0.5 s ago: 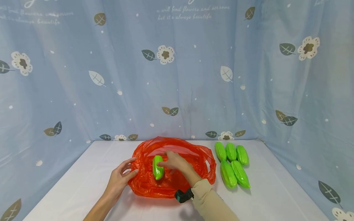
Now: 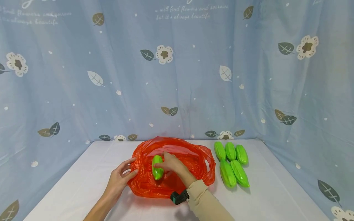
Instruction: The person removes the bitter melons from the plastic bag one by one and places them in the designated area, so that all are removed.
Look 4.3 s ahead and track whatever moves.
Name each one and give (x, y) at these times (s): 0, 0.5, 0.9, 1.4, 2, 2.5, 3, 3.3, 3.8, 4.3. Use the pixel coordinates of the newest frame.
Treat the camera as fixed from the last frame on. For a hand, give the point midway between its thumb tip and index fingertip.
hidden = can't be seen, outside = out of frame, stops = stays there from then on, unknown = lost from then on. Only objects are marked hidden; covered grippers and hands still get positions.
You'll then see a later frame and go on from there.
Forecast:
green bitter melon: (158, 168) (157, 168) (158, 168) (159, 166) (167, 166) (174, 165) (186, 165) (193, 164) (209, 164) (229, 162)
right hand: (156, 163) (155, 165) (155, 165) (156, 163) (163, 163) (171, 162) (183, 161) (192, 160) (208, 159) (229, 157)

